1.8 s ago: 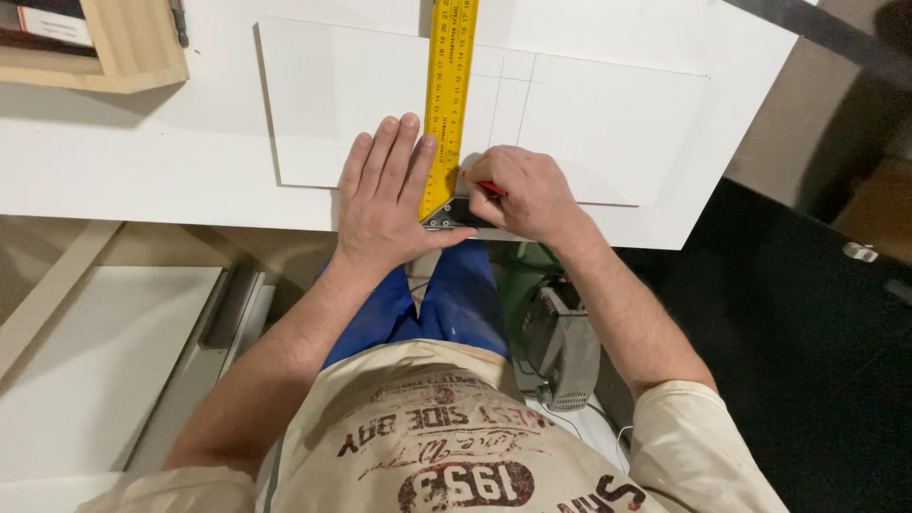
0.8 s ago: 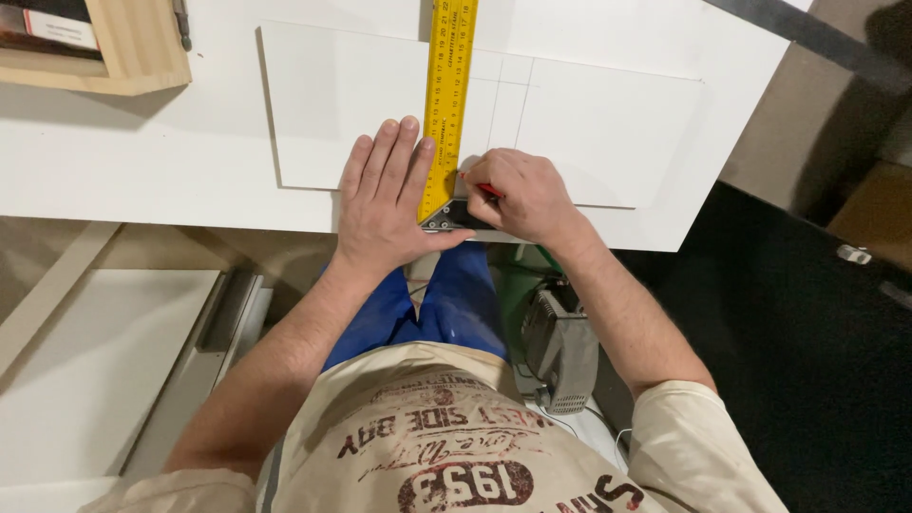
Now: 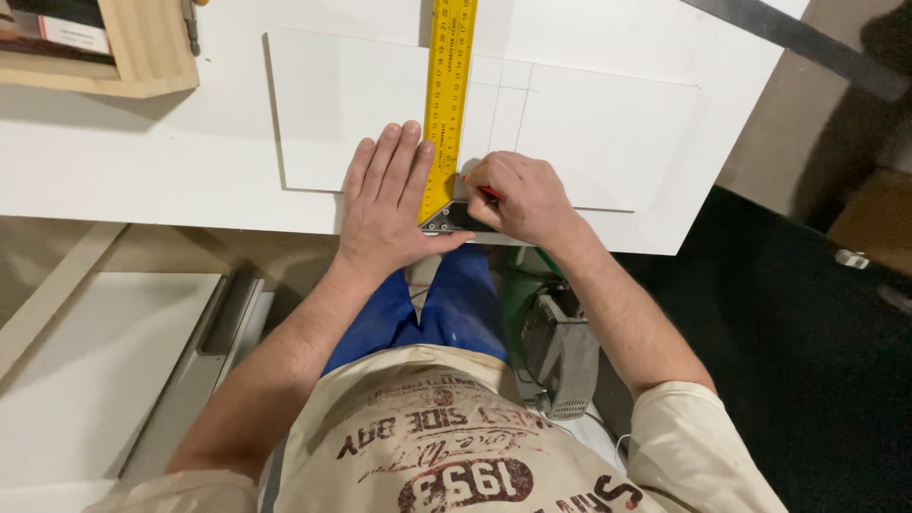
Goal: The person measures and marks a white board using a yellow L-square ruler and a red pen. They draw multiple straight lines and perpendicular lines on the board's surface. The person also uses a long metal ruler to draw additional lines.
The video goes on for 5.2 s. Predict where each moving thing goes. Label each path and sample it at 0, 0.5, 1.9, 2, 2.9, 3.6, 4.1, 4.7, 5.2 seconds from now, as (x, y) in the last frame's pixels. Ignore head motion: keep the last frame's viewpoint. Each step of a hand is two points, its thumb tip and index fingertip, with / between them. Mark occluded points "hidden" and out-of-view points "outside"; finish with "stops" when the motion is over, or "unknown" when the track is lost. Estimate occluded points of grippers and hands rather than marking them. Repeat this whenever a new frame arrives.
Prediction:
yellow L-square ruler: (445, 120) (444, 118) (391, 154) (398, 139) (369, 152) (377, 157) (380, 141) stops
red pen: (487, 192) (494, 192) (573, 182) (565, 170) hidden hidden (445, 210) (353, 199) (350, 198)
left hand: (482, 234)/(433, 143) (481, 235)/(433, 142) (219, 83)/(220, 55) (226, 65)/(224, 43) (213, 78)/(220, 9) (246, 80)/(328, 163) (187, 72)/(328, 144) (184, 76)/(333, 141) (186, 82)/(334, 141)
right hand: (472, 181)/(472, 186) (469, 187)/(475, 187) (532, 179)/(559, 140) (529, 167)/(547, 137) (496, 164)/(515, 179) (483, 169)/(501, 195) (437, 195)/(450, 202) (342, 158)/(410, 192) (343, 161)/(411, 192)

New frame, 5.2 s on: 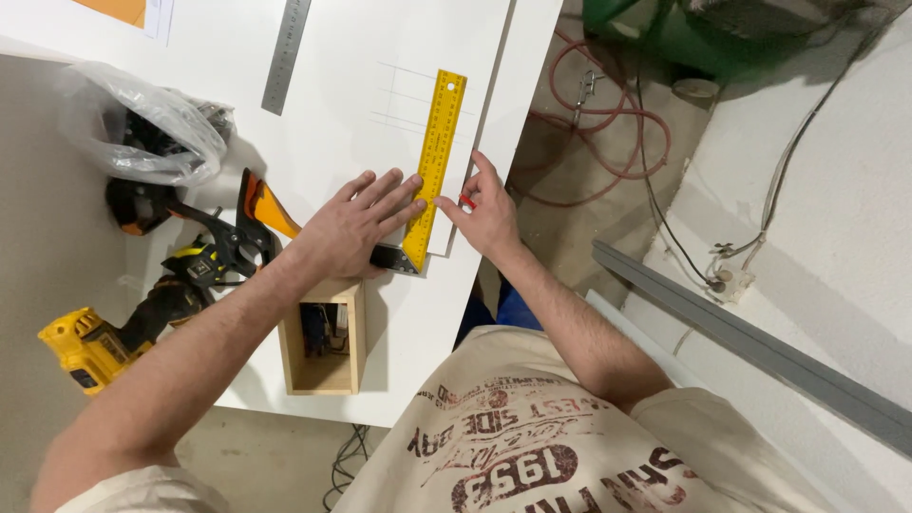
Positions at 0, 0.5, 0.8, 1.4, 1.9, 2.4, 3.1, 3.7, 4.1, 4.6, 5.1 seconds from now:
red pen: (467, 202) (467, 202) (466, 202) (466, 201) (472, 200) (493, 125) (476, 105) (480, 112) (472, 107) (466, 113) (466, 104)
right hand: (438, 201)/(476, 153) (437, 200)/(475, 153) (436, 199)/(474, 153) (436, 200)/(475, 152) (450, 195)/(474, 155) (482, 108)/(467, 105) (470, 97)/(472, 86) (472, 106)/(472, 92) (469, 101)/(468, 91) (463, 109)/(460, 107) (460, 105)/(457, 103)

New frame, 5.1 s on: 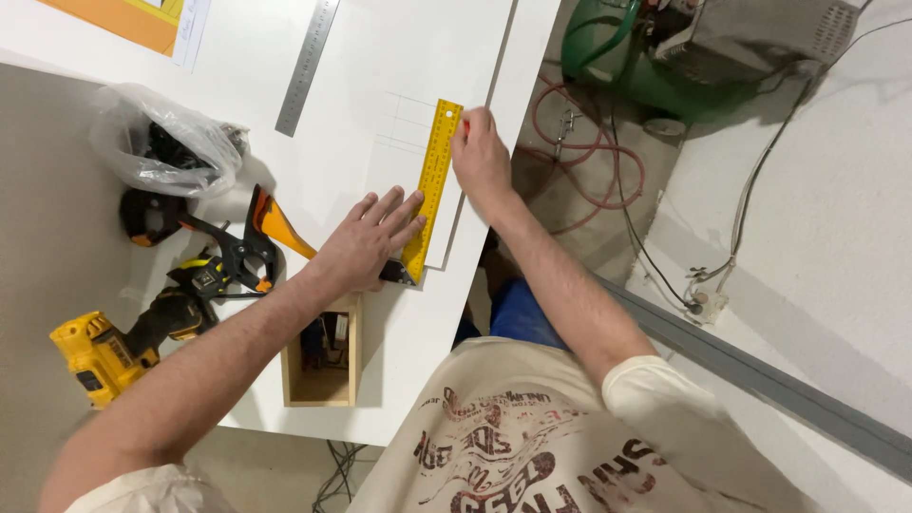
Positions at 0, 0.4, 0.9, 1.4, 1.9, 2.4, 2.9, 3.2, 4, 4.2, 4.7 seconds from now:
yellow L-square ruler: (430, 192) (431, 188) (453, 167) outside outside outside stops
red pen: (465, 128) (513, 269) (485, 140) outside outside (474, 33) (486, 70) (437, 39) (440, 65) (412, 93) (445, 74)
left hand: (374, 284)/(421, 222) (390, 264)/(393, 248) (439, 291)/(437, 263) (507, 152)/(468, 135) (490, 227)/(471, 235) (476, 234)/(483, 241) (427, 178)/(425, 184) (404, 163)/(411, 186) stops
right hand: (459, 129)/(457, 127) (515, 243)/(513, 266) (496, 234)/(476, 235) (441, 2)/outside outside outside (469, 53)/(474, 73) (430, 52)/(422, 51) (432, 79)/(427, 80) (406, 102)/(400, 105) (442, 86)/(436, 89)

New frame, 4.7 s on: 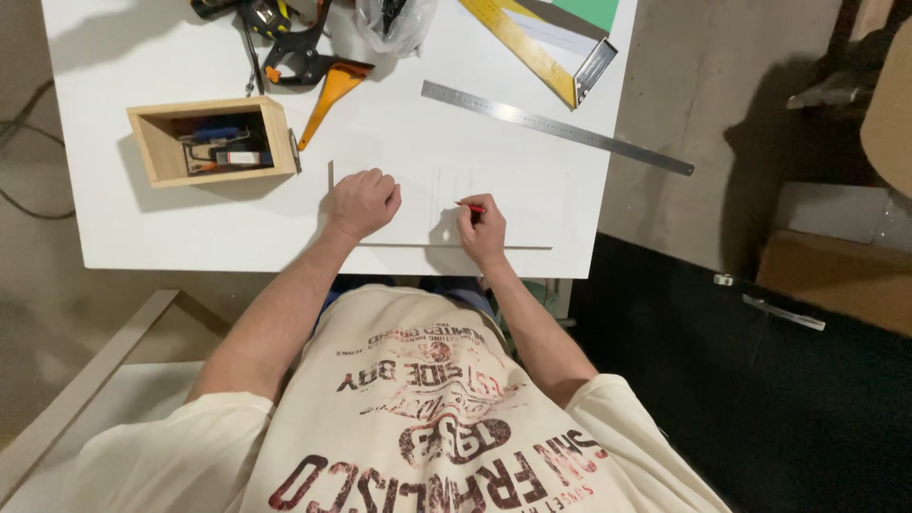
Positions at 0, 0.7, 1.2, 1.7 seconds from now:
red pen: (473, 208) (470, 236) (486, 235) (532, 229)
right hand: (465, 207)/(462, 203) (460, 232)/(456, 229) (478, 234)/(476, 232) (532, 225)/(526, 231)

